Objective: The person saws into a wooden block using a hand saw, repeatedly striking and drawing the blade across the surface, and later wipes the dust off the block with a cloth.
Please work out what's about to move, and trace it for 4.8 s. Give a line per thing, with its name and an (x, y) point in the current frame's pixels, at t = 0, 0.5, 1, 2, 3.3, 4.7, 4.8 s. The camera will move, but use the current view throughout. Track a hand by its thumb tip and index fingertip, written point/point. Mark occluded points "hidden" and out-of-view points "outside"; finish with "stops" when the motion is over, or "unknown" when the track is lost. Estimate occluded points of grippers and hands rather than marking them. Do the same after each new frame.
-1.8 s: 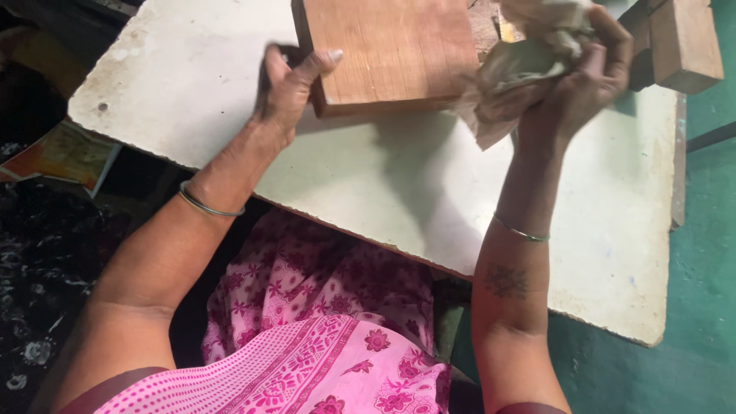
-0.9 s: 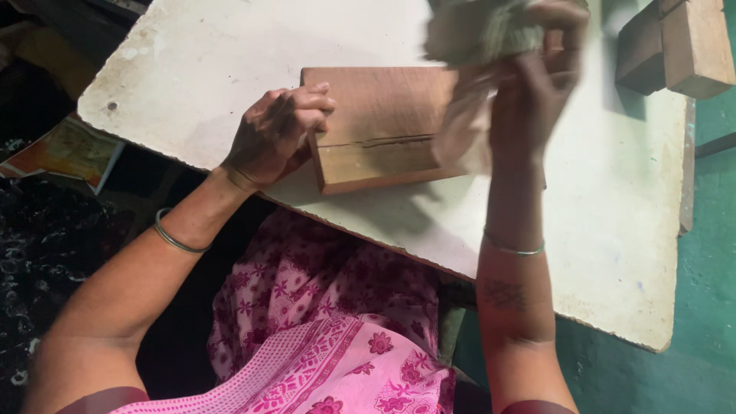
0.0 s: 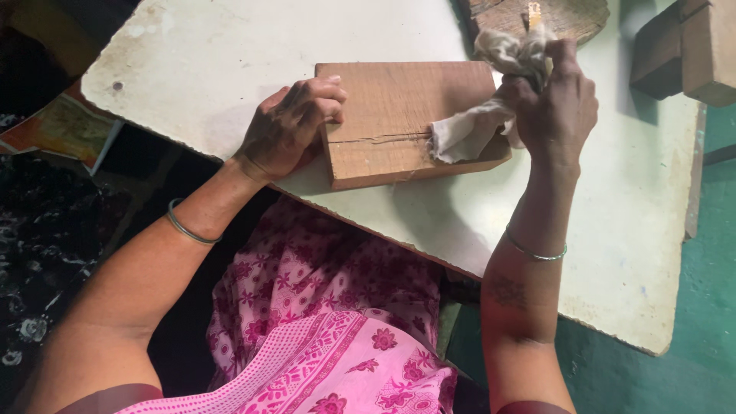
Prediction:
rectangular wooden block: (408, 121) (409, 115) (403, 114) (414, 113) (388, 58) (413, 51) (411, 53)
off-white cloth rag: (504, 80) (401, 124) (453, 61) (381, 103) (642, 77) (698, 180) (698, 180)
yellow and black hacksaw blade: (535, 16) (535, 16) (535, 16) (535, 16) (535, 16) (448, 84) (429, 110)
left hand: (336, 119)/(334, 112) (338, 113)/(334, 104) (336, 109)/(335, 99) (333, 110)/(334, 94) (347, 105)/(311, 68) (357, 146)/(322, 102) (356, 146)/(321, 103)
right hand: (508, 81)/(533, 55) (432, 126)/(423, 102) (443, 94)/(473, 60) (396, 139)/(399, 108) (651, 66)/(701, 48) (545, 131)/(542, 119) (545, 126)/(535, 114)

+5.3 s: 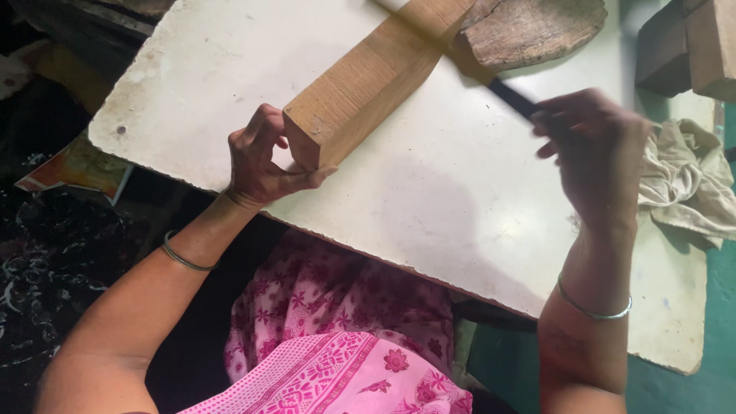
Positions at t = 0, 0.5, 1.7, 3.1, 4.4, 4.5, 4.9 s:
rectangular wooden block: (377, 74) (374, 78) (412, 127) (393, 71) (368, 73) stops
yellow and black hacksaw blade: (469, 64) (530, 50) (551, 37) (535, 20) (474, 75) (497, 63) (499, 55)
left hand: (335, 169)/(295, 130) (337, 166)/(297, 125) (350, 179)/(334, 107) (339, 142)/(284, 81) (350, 127)/(287, 77) stops
right hand: (547, 115)/(546, 109) (569, 106)/(572, 99) (565, 84)/(573, 78) (552, 82)/(559, 77) (543, 107)/(558, 104) (554, 101)/(568, 99) (549, 100)/(567, 94)

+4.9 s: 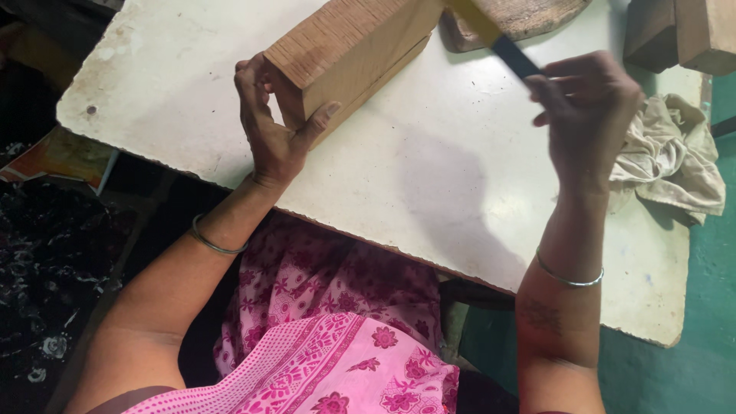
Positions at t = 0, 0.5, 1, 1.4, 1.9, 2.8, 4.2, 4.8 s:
yellow and black hacksaw blade: (485, 30) (529, 19) (467, 37) (471, 41) (469, 52) (455, 61) (464, 48) (463, 50)
left hand: (337, 110)/(269, 61) (335, 109)/(267, 58) (317, 97)/(259, 51) (316, 98)/(264, 54) (320, 95)/(275, 61) (317, 94)/(275, 62) (316, 92)/(281, 68) (313, 93)/(285, 77)
right hand: (537, 75)/(555, 69) (558, 70)/(571, 62) (484, 101)/(486, 87) (491, 100)/(491, 84) (495, 101)/(496, 86) (489, 102)/(490, 86) (489, 97)/(495, 84) (489, 95)/(494, 83)

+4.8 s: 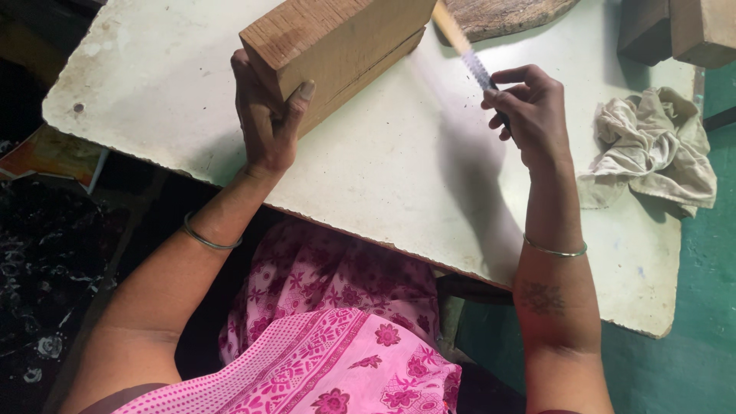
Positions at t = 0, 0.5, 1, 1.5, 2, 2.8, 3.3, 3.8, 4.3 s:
yellow and black hacksaw blade: (462, 46) (454, 51) (455, 56) (456, 51) (470, 36) (459, 51) (463, 69) (451, 66) (459, 61)
left hand: (312, 88)/(284, 72) (315, 86)/(277, 56) (317, 87)/(281, 57) (317, 87)/(281, 58) (316, 87)/(280, 58) (315, 89)/(281, 58) (317, 88)/(280, 55) (321, 86)/(278, 47) (335, 82)/(299, 46)
right hand: (488, 92)/(493, 80) (482, 94)/(488, 82) (486, 95)/(496, 77) (485, 98)/(494, 83) (490, 89)/(500, 75) (488, 98)/(495, 82) (494, 107)/(504, 88) (479, 104)/(488, 87) (485, 91)/(491, 79)

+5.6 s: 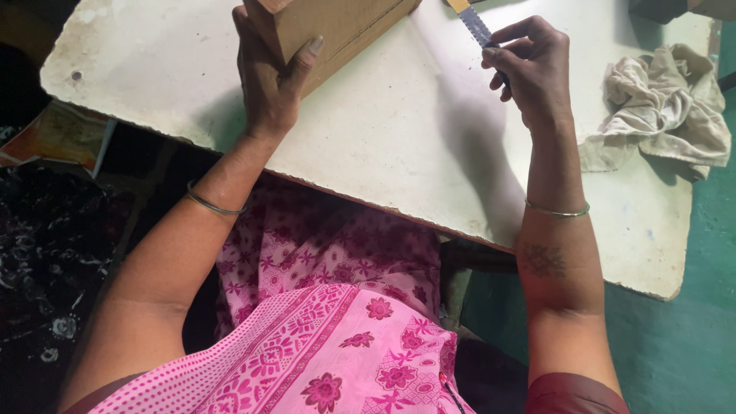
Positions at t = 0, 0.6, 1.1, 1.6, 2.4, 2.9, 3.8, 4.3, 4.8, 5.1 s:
rectangular wooden block: (331, 21) (328, 22) (329, 30) (326, 31) (324, 34) (328, 34) (327, 36) (324, 34) stops
yellow and black hacksaw blade: (462, 9) (470, 16) (510, 10) (496, 16) (467, 31) (514, 19) (489, 20) (458, 23) (470, 18) (456, 23)
left hand: (320, 46)/(279, 8) (317, 44)/(278, 5) (324, 56)/(270, 12) (321, 55)/(261, 8) (322, 57)/(266, 9) (323, 56)/(261, 3) (325, 54)/outside (322, 55)/outside (318, 54)/outside (319, 54)/outside
right hand: (487, 53)/(493, 43) (506, 59)/(512, 44) (528, 43)/(535, 27) (513, 49)/(517, 34) (499, 60)/(504, 45) (514, 41)/(518, 25) (500, 42)/(505, 29) (489, 52)/(496, 42) (493, 46)/(499, 34) (486, 54)/(493, 39)

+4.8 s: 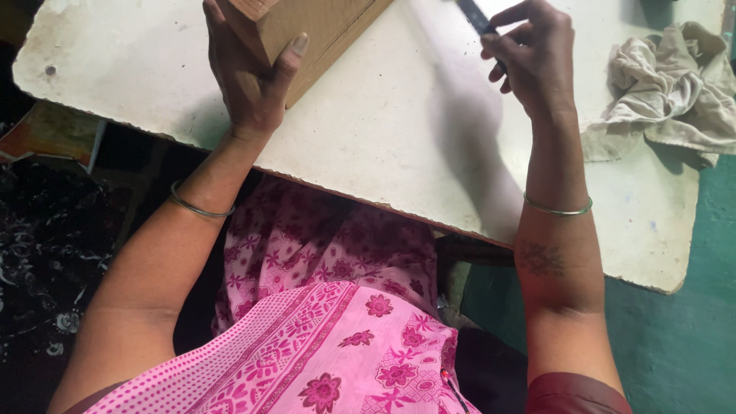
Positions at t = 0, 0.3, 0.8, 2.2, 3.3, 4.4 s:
yellow and black hacksaw blade: (465, 5) (450, 11) (468, 6) (474, 3) (459, 4) (454, 3)

